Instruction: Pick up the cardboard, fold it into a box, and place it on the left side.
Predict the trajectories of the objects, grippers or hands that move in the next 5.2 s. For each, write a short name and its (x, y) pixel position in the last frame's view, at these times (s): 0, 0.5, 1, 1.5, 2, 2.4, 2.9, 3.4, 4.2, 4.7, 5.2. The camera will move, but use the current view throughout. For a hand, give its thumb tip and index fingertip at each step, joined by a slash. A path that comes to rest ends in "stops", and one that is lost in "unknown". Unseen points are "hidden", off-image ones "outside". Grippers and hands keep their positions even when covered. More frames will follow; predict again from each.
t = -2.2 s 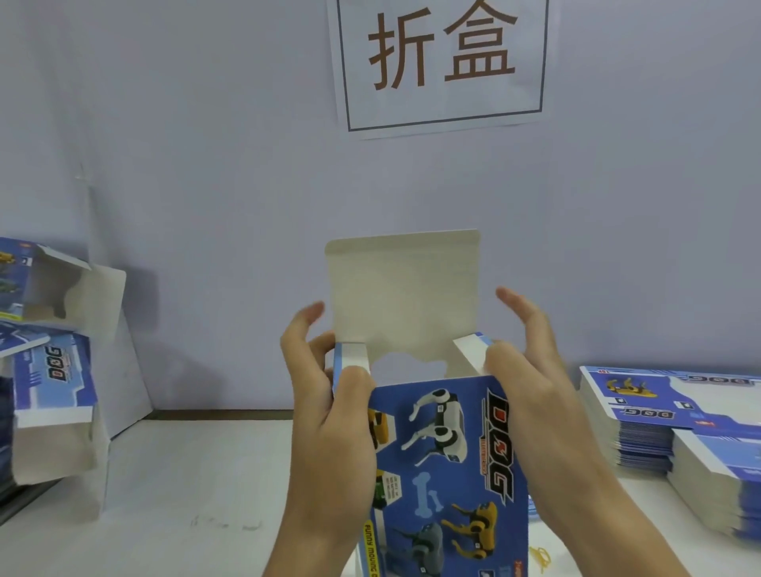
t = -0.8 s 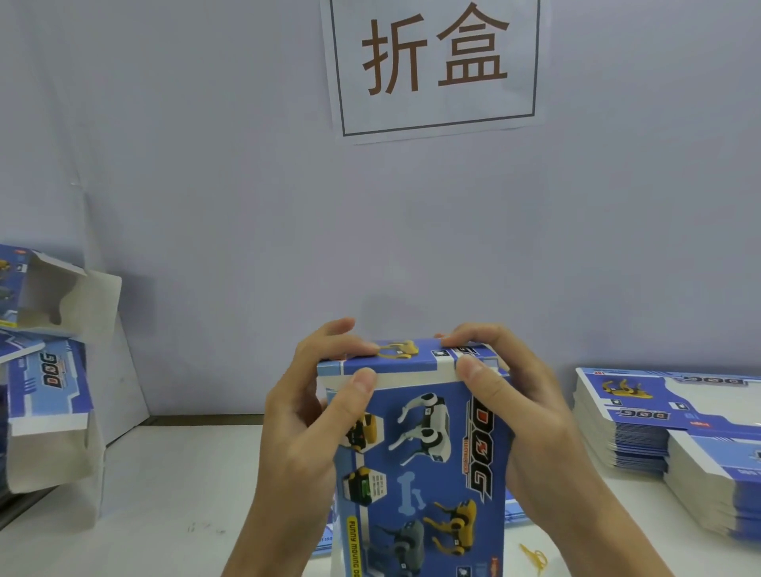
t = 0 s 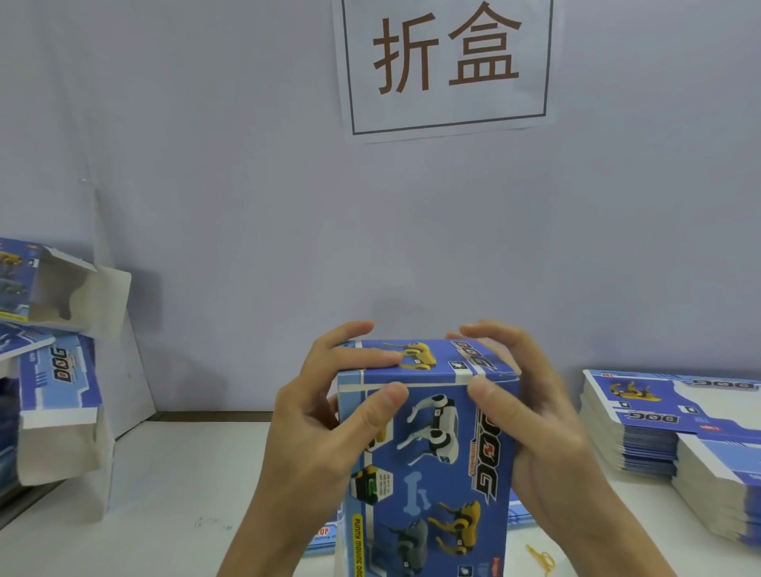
blue robot dog carton: (428, 458) (426, 457) (428, 458) (426, 457) (305, 327) (471, 342) (408, 472) (425, 487) (429, 502) (423, 500) (416, 518)
left hand: (403, 388)/(400, 354) (399, 378)/(394, 337) (401, 395)/(403, 363) (424, 420)/(384, 317) (227, 329)/(223, 342) (455, 405)/(425, 387) (367, 376)/(343, 340) (392, 402)/(386, 390) (357, 386)/(378, 397) (338, 387)/(354, 365) (361, 420)/(374, 411)
right hand: (470, 389)/(457, 340) (452, 388)/(455, 361) (468, 376)/(455, 362) (459, 375)/(450, 356) (385, 387)/(382, 445) (492, 342)/(501, 326) (418, 431)/(430, 381) (441, 396)/(438, 366) (475, 395)/(456, 400) (467, 398)/(486, 342) (452, 415)/(435, 415)

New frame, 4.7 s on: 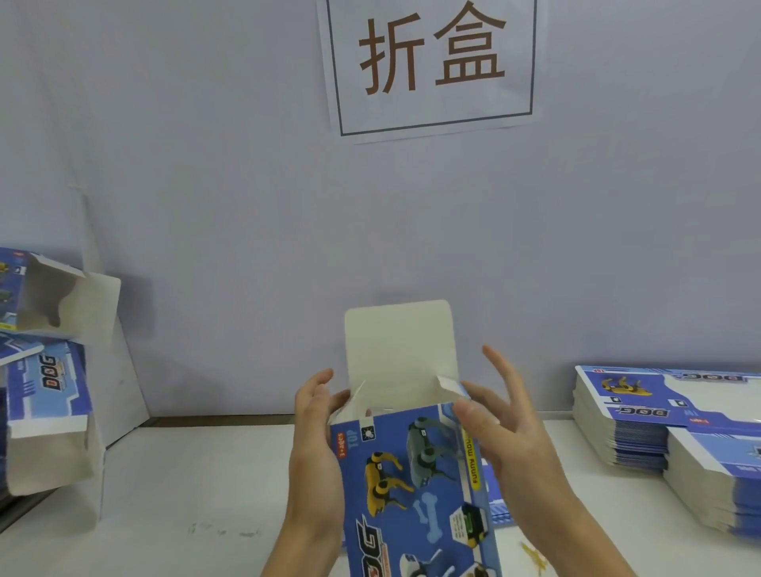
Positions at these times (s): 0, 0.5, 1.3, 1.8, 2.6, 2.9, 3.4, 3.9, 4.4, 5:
blue robot dog carton: (414, 500) (408, 518) (421, 530) (436, 488) (404, 500) (398, 501) (403, 495) (403, 493) (410, 477) (396, 433)
left hand: (327, 390)/(344, 366) (352, 421)/(366, 412) (385, 440)/(385, 434) (306, 369)/(311, 373) (351, 400)/(368, 390) (338, 399)/(343, 369) (355, 397)/(360, 384) (353, 412)/(355, 390) (351, 394)/(330, 362) (299, 414)/(332, 413)
right hand: (455, 398)/(475, 340) (443, 414)/(427, 415) (441, 436)/(434, 431) (449, 417)/(435, 366) (447, 389)/(429, 395) (438, 400)/(425, 368) (437, 397)/(433, 373) (428, 409)/(421, 392) (435, 414)/(472, 342) (531, 422)/(514, 410)

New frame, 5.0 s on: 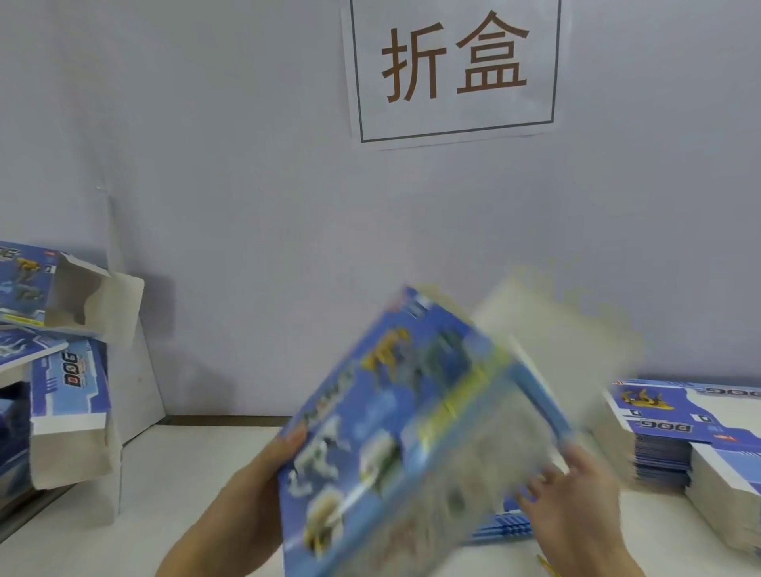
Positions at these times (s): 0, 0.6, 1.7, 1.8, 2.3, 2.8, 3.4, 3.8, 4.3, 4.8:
blue robot dog carton: (416, 440) (8, 180) hidden hidden hidden hidden hidden hidden hidden hidden
blue robot dog carton: hidden (444, 488) (468, 407) (480, 416) (447, 406) (455, 391) (449, 366) (450, 399) (444, 413) (420, 418)
left hand: (320, 417)/(352, 417) (364, 432)/(351, 396) (434, 447)/(430, 426) (461, 478)/(458, 461) (355, 392)/(322, 358) (392, 407)/(368, 365) (360, 408)/(377, 371) (384, 451)/(399, 411) (442, 453)/(415, 380) (393, 444)/(414, 379)
right hand: (550, 433)/(532, 420) (502, 462)/(494, 446) (468, 413)/(456, 406) (476, 424)/(472, 416) (499, 403)/(478, 380) (479, 387)/(499, 342) (486, 374)/(463, 361) (467, 412)/(441, 399) (436, 455)/(411, 423) (447, 462)/(419, 414)

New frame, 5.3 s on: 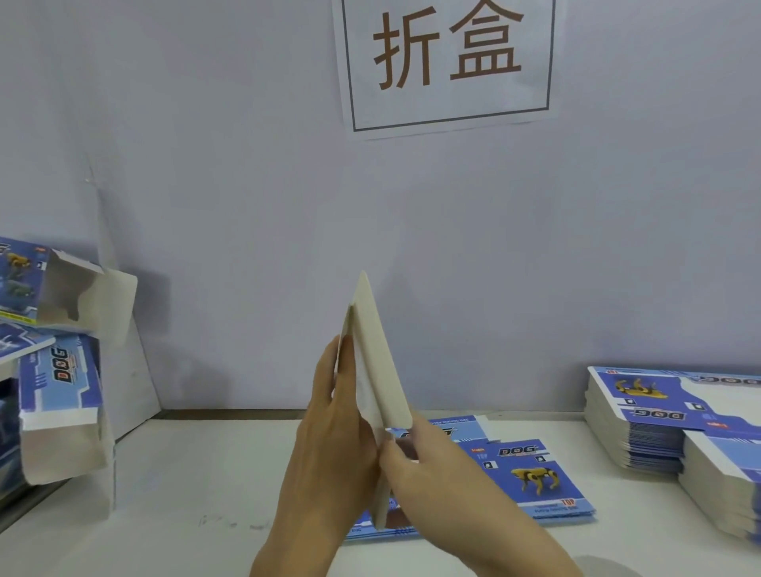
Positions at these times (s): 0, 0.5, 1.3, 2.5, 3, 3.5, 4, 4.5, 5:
blue robot dog carton: (375, 404) (402, 418) (371, 399) (458, 403) (416, 392) (433, 421) (436, 418) (466, 433) (425, 446)
left hand: (371, 412)/(347, 323) (361, 417)/(379, 346) (357, 399)/(298, 328) (420, 469)/(404, 343) (387, 416)/(330, 310) (396, 382)/(402, 356) (421, 395)/(394, 351) (459, 408)/(407, 334) (396, 352)/(348, 290)
right hand: (375, 422)/(373, 387) (405, 446)/(402, 417) (410, 434)/(420, 468) (519, 401)/(486, 391) (512, 334)/(456, 335) (454, 381)/(463, 343) (460, 372)/(456, 354) (499, 363)/(530, 292) (444, 379)/(513, 265)

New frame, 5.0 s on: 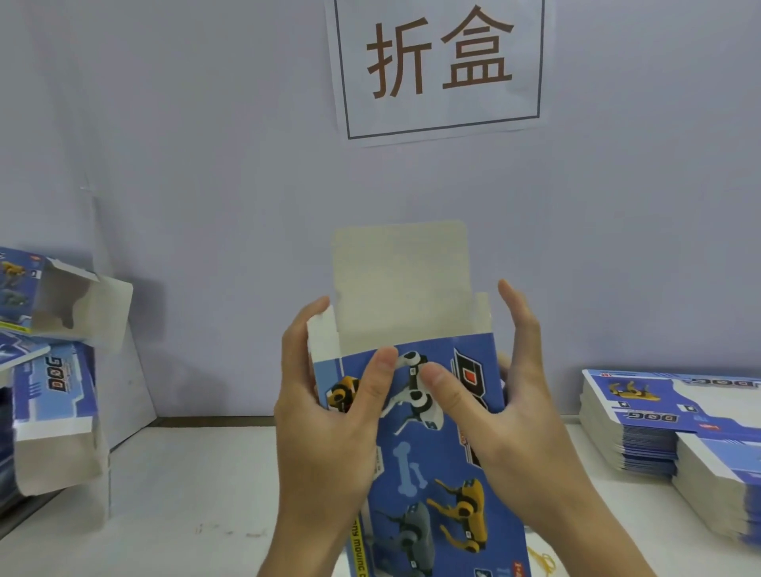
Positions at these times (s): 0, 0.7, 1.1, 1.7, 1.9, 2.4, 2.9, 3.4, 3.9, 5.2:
blue robot dog carton: (419, 452) (425, 457) (423, 456) (431, 464) (433, 467) (432, 467) (426, 467) (511, 412) (465, 506) (506, 525)
left hand: (390, 359)/(342, 298) (398, 358)/(378, 339) (395, 357)/(374, 322) (351, 353)/(331, 296) (370, 353)/(365, 300) (325, 364)/(362, 355) (309, 346)/(313, 327) (319, 349)/(339, 328) (320, 361)/(337, 359) (395, 408)/(394, 393)
right hand: (436, 385)/(504, 272) (432, 371)/(448, 332) (427, 363)/(436, 312) (466, 341)/(470, 300) (475, 346)/(459, 289) (510, 360)/(458, 361) (440, 370)/(455, 280) (613, 311)/(594, 278) (489, 407)/(453, 388) (472, 392)/(446, 376)

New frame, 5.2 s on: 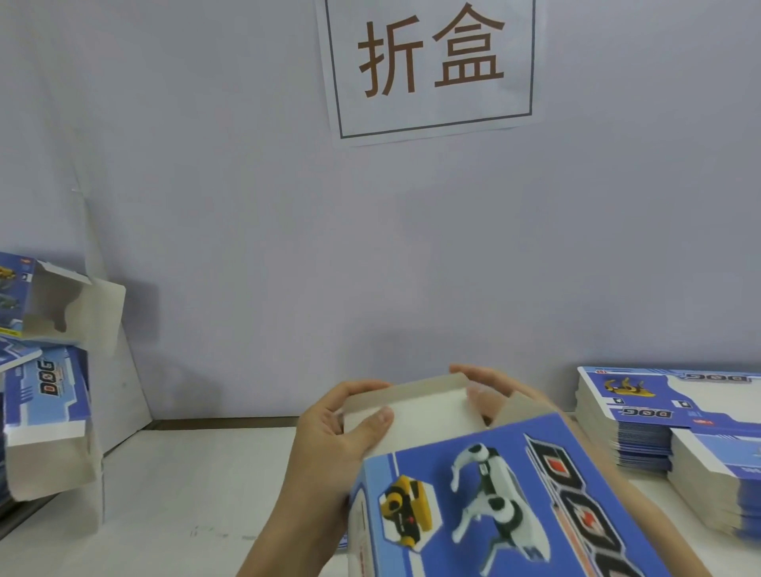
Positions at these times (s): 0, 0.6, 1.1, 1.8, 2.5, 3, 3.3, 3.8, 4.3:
blue robot dog carton: (499, 523) (473, 417) (425, 435) (429, 449) (422, 457) (426, 455) (422, 459) (430, 449) (419, 455)
left hand: (388, 408)/(388, 393) (347, 344)/(360, 326) (424, 379)/(366, 292) (360, 366)/(366, 363) (349, 355)/(360, 342) (367, 369)/(368, 339) (365, 363)/(366, 341) (377, 378)/(399, 356) (370, 357)/(381, 346)
right hand: (465, 391)/(439, 375) (533, 320)/(519, 279) (428, 376)/(451, 305) (482, 356)/(468, 322) (477, 341)/(436, 326) (465, 362)/(452, 340) (459, 357)/(448, 336) (481, 356)/(462, 358) (468, 351)/(446, 354)

